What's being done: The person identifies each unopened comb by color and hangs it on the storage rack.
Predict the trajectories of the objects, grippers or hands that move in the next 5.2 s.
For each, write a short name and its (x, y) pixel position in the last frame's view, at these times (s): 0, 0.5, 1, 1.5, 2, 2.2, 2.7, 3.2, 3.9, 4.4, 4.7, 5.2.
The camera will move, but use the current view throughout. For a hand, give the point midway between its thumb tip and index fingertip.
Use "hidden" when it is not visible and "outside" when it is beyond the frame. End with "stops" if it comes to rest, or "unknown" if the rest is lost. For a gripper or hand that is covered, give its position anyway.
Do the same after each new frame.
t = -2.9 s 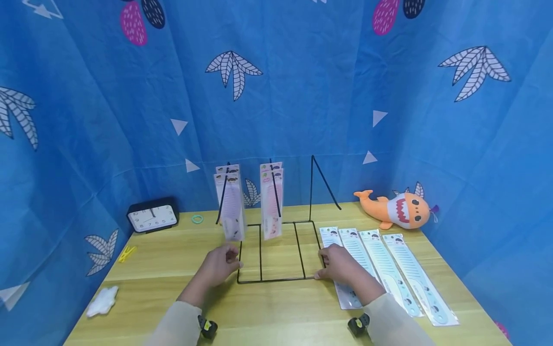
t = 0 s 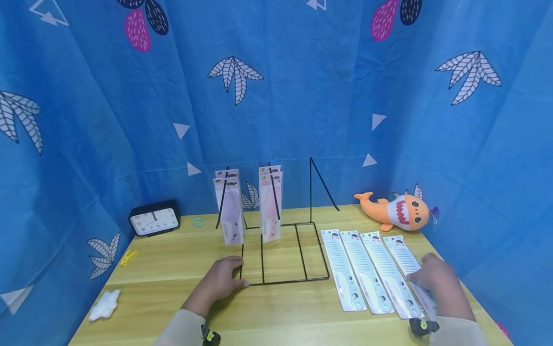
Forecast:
packaged light blue comb: (414, 272) (410, 263) (406, 253) (401, 243) (388, 232) (380, 231) (358, 244) (340, 247) (328, 237) (318, 214) (315, 205) (313, 199)

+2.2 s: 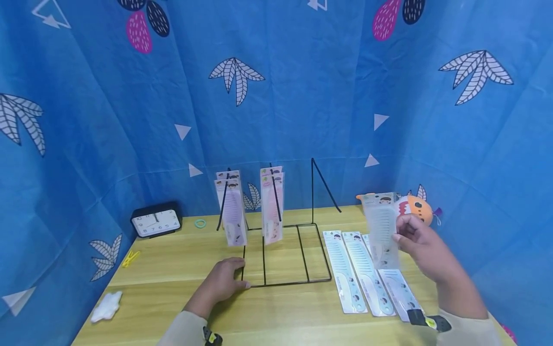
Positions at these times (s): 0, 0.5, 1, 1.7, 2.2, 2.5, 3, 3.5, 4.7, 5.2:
packaged light blue comb: (383, 233) (360, 246) (342, 249) (330, 239) (320, 216) (317, 207) (315, 201) stops
right hand: (393, 233) (370, 245) (352, 247) (340, 235) (330, 209) (327, 201) (323, 198) (323, 197) (390, 258) (394, 273)

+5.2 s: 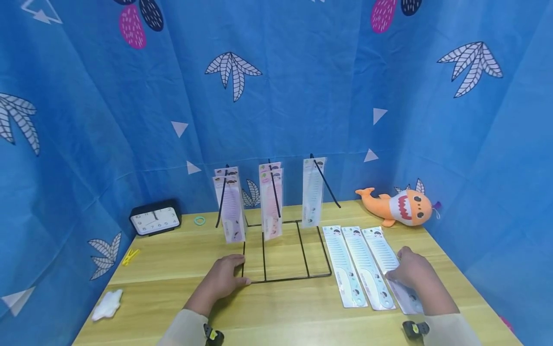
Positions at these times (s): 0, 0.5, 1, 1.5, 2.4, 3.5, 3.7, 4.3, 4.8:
packaged light blue comb: (389, 263) (389, 261) (394, 249) (386, 219) (367, 228) (340, 247) (339, 247) (330, 230) (320, 210)
right hand: (394, 267) (400, 261) (406, 238) (397, 222) (375, 234) (352, 249) (351, 248) (341, 231) (331, 213)

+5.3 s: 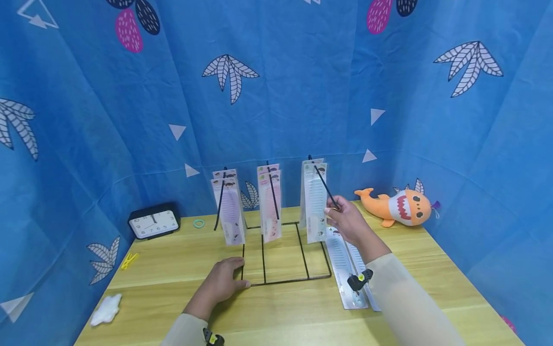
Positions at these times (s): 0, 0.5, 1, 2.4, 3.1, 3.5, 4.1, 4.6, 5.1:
packaged light blue comb: (359, 261) (359, 261) (359, 261) (366, 267) (375, 262) (377, 261) (377, 230) (368, 217) (363, 229)
right hand: (326, 206) (326, 203) (328, 203) (372, 266) (383, 266) (386, 258) (388, 235) (379, 228) (367, 240)

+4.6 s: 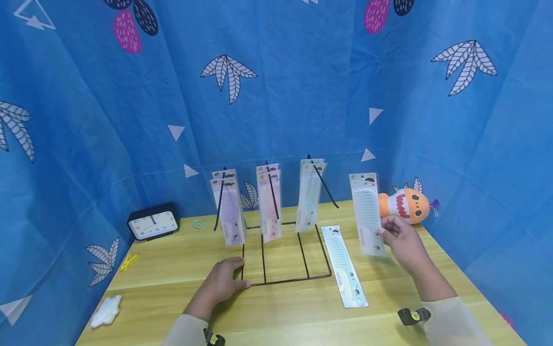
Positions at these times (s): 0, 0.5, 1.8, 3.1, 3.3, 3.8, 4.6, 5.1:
packaged light blue comb: (368, 215) (363, 228) (336, 243) (318, 212) (318, 210) (319, 209) (314, 205) (314, 205)
right hand: (378, 226) (367, 238) (347, 254) (330, 220) (329, 219) (329, 216) (344, 239) (344, 258)

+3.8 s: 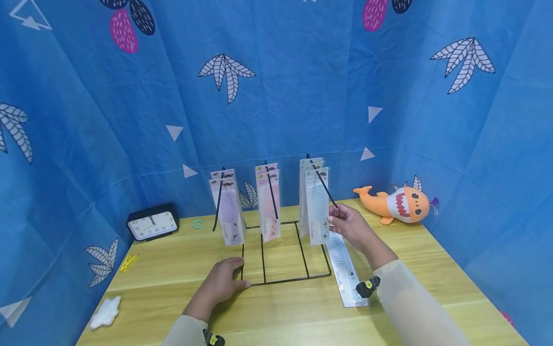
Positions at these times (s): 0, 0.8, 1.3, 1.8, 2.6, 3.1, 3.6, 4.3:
packaged light blue comb: (343, 265) (343, 265) (343, 264) (343, 264) (360, 263) (363, 262) (369, 251) (367, 222)
right hand: (329, 216) (343, 238) (344, 258) (347, 260) (367, 263) (373, 259) (377, 244) (374, 228)

